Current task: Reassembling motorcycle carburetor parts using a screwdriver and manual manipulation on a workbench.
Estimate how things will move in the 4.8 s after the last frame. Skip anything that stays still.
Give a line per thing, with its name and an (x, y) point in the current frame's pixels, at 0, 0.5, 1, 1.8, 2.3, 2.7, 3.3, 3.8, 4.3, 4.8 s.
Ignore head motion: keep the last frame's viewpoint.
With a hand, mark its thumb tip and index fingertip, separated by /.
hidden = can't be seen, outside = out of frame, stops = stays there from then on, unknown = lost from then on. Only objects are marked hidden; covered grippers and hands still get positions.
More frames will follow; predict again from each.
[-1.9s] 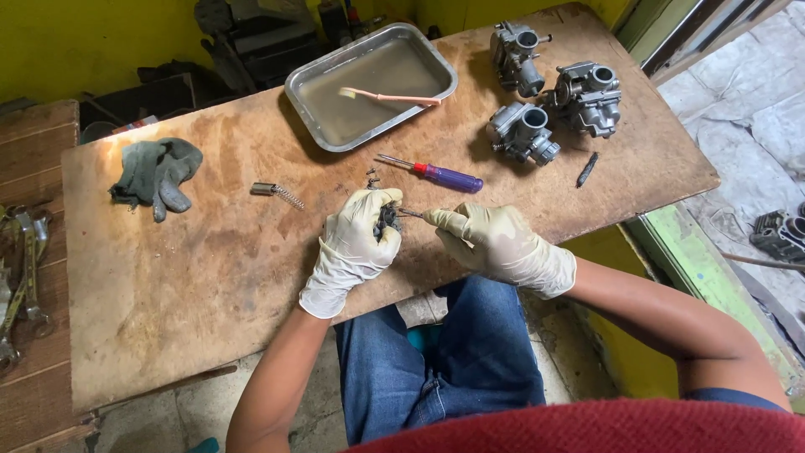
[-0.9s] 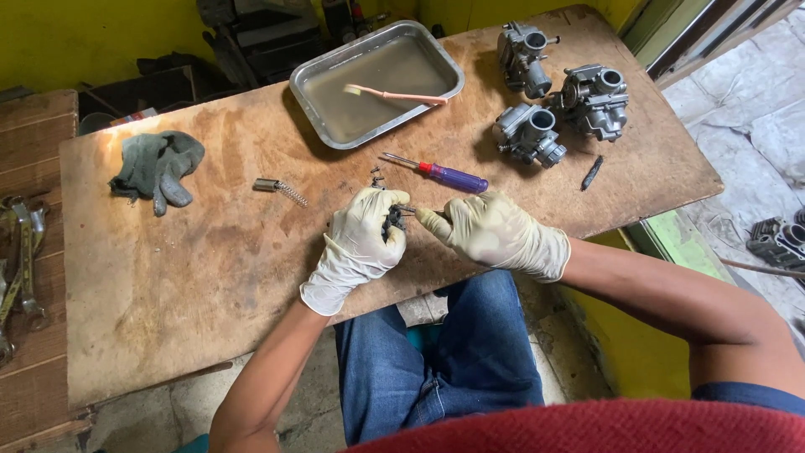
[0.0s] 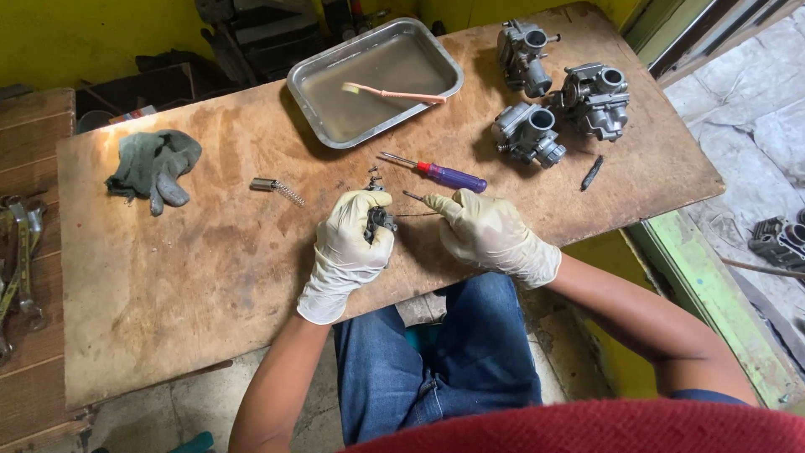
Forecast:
brown-handled screwdriver: (435, 204) (432, 223) stops
purple and red screwdriver: (436, 172) (434, 167) (453, 167) (457, 209) (456, 202) (455, 205) (463, 223) (456, 227) stops
left hand: (378, 224)/(390, 202) (375, 222)/(389, 199) (384, 221)/(390, 180) (386, 223)/(393, 185) (389, 223)/(398, 189) (391, 224)/(398, 198) stops
right hand: (443, 221)/(447, 216) (447, 190)/(450, 172) (468, 192)/(466, 170) (485, 221)/(470, 207) (455, 204)/(489, 211) (462, 215)/(485, 201) (481, 236)/(475, 210) (474, 247)/(477, 222) (470, 240)/(491, 234) (477, 245)/(474, 228)

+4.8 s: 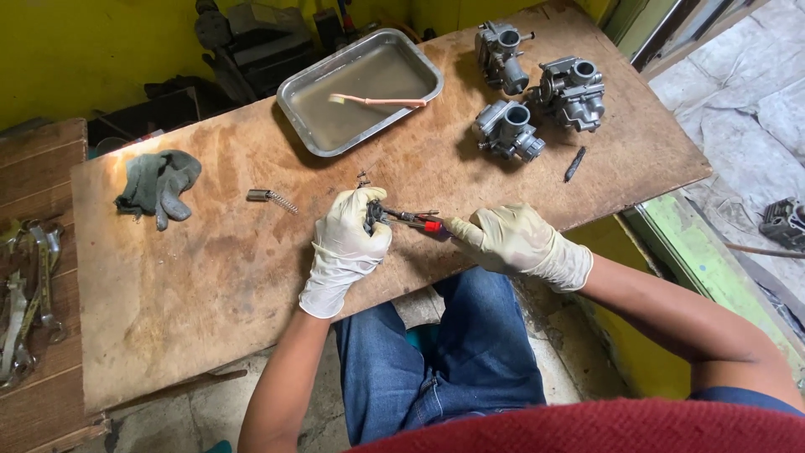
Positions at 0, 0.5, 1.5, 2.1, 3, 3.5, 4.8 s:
grey carburetor body: (374, 216) (359, 226) (289, 234) (304, 240) (309, 238) (303, 237) (248, 274)
purple and red screwdriver: (439, 226) (454, 188) (431, 178) (426, 182) stops
left hand: (375, 228)/(382, 200) (360, 226)/(368, 205) (275, 227)/(262, 201) (299, 235)/(292, 209) (248, 247)/(270, 192) (340, 249)/(275, 205) (282, 272)/(228, 254)
right hand: (459, 239)/(456, 223) (468, 205)/(467, 183) (443, 195)/(447, 173) (354, 235)/(343, 204) (315, 262)/(312, 219) (317, 256)/(310, 233) (386, 251)/(393, 250)

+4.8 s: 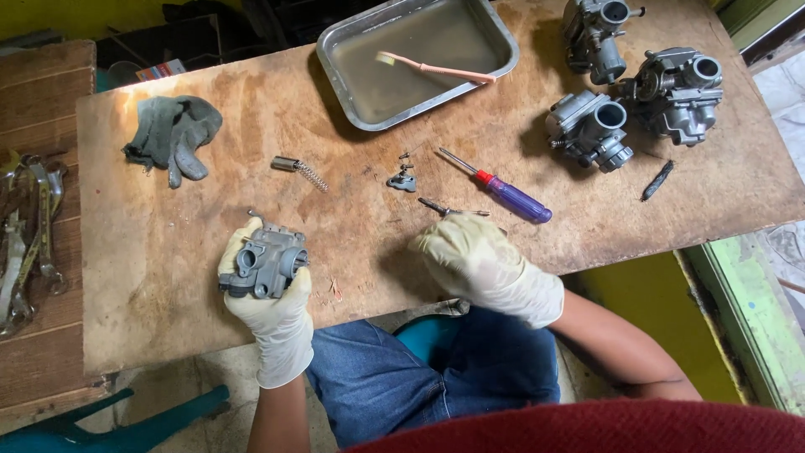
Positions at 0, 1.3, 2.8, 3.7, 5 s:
grey carburetor body: (268, 262) (280, 260) (283, 264) (287, 264) (292, 266)
small carburetor top cap: (402, 181) (414, 169) (399, 201) (380, 210) (388, 213)
left hand: (306, 262)/(248, 236) (317, 262)/(266, 230) (312, 263)/(266, 228) (323, 269)/(274, 233) (319, 272)/(277, 233)
right hand: (425, 253)/(434, 254) (414, 147)/(410, 148) (398, 180)/(396, 182) (383, 188)/(378, 188) (388, 192)/(385, 192)

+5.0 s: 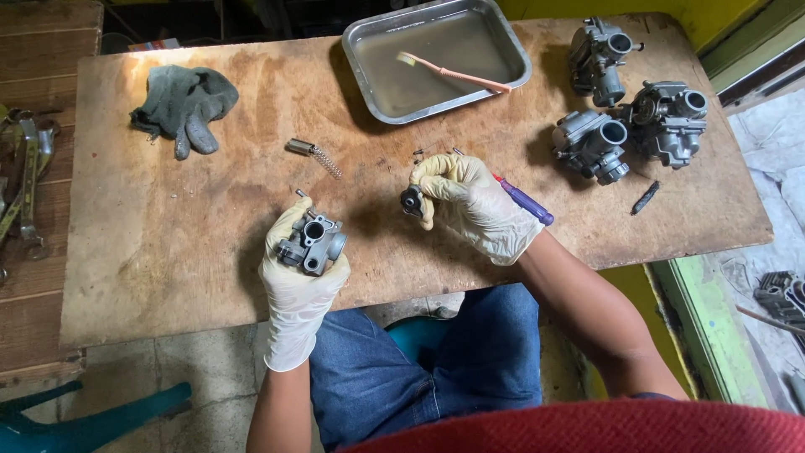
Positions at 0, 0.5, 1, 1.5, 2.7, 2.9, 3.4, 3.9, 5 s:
grey carburetor body: (312, 244) (312, 243) (308, 248) (307, 249) (302, 250) (301, 250) (280, 257) (295, 247) (283, 260)
small carburetor top cap: (413, 200) (339, 212) (306, 228) (308, 233) (307, 229) (305, 231) hidden hidden hidden
left hand: (336, 253)/(302, 209) (341, 251)/(304, 211) (333, 243)/(298, 204) (330, 250)/(295, 204) (263, 264)/(286, 213) (274, 258)/(279, 221) (281, 239)/(259, 232) (280, 258)/(286, 228) (237, 269)/(253, 245)
right hand: (415, 179)/(412, 179) (344, 192)/(345, 199) (319, 228)/(322, 227) (317, 235)/(317, 230) (319, 240)/(289, 207) (314, 241)/(284, 208) (289, 248)/(270, 209) (364, 185)/(338, 146) (355, 251)/(365, 229)

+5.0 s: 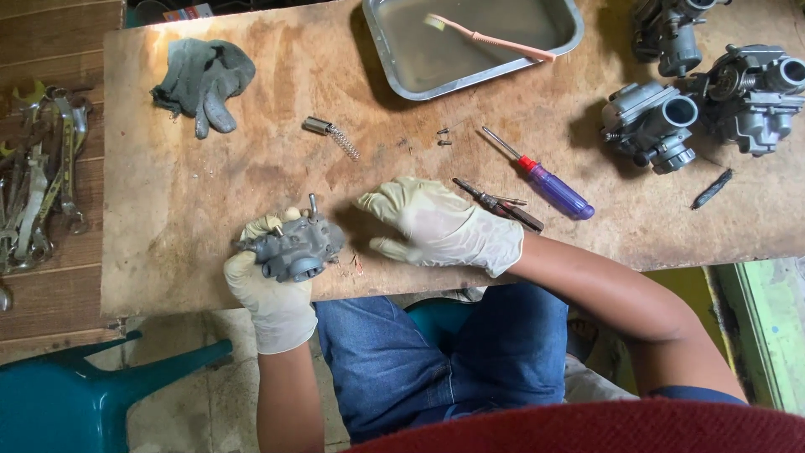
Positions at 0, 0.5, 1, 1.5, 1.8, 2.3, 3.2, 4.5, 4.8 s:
grey carburetor body: (296, 247) (294, 268) (324, 297) (343, 301) (351, 283) (362, 233) (355, 218) (353, 215) (359, 218)
left hand: (250, 255)/(265, 231) (249, 264)/(268, 217) (289, 280)/(291, 206) (325, 198)/(328, 161) (331, 200)/(338, 172) (335, 210)/(343, 182) (333, 183)/(333, 171) (336, 166)/(338, 182) (341, 176)/(342, 183)
right hand: (366, 243)/(377, 218) (340, 278)/(336, 240) (364, 291)/(364, 270) (384, 289)/(378, 268) (388, 267)/(386, 241) (384, 243)/(369, 211) (390, 236)/(395, 222) (425, 259)/(425, 249) (442, 210)/(445, 201)

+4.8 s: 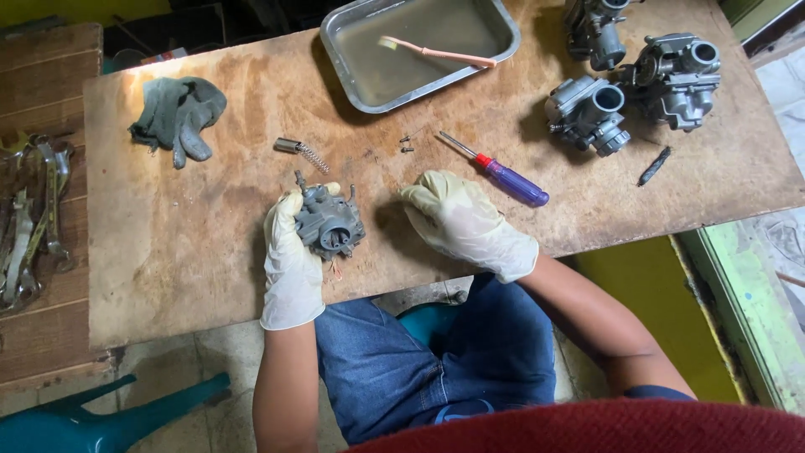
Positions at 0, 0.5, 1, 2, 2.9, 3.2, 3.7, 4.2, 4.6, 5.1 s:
pink toothbrush: (438, 53) (439, 48) (433, 34) (423, 55) (442, 32) (439, 43) stops
small metal screw: (405, 140) (405, 140) (405, 140) (405, 140) (405, 140) (405, 140) (405, 140) (399, 146) (394, 152) (385, 163)
left hand: (309, 185)/(311, 193) (308, 205)/(312, 201) (298, 224)/(301, 213) (304, 209)/(324, 206) (302, 202)/(320, 201) (302, 200)/(319, 202) (306, 207)/(322, 201) (316, 189)/(325, 185) (311, 198)/(318, 190) (307, 215)/(314, 200)
right hand: (410, 210)/(411, 202) (443, 68)/(453, 69) (483, 31)/(452, 32) (464, 19)/(450, 25) (492, 17)/(482, 19) (490, 37)/(494, 34) (454, 98)/(459, 116) (407, 134)/(424, 135) (413, 139)/(422, 134) (387, 168)/(390, 167)

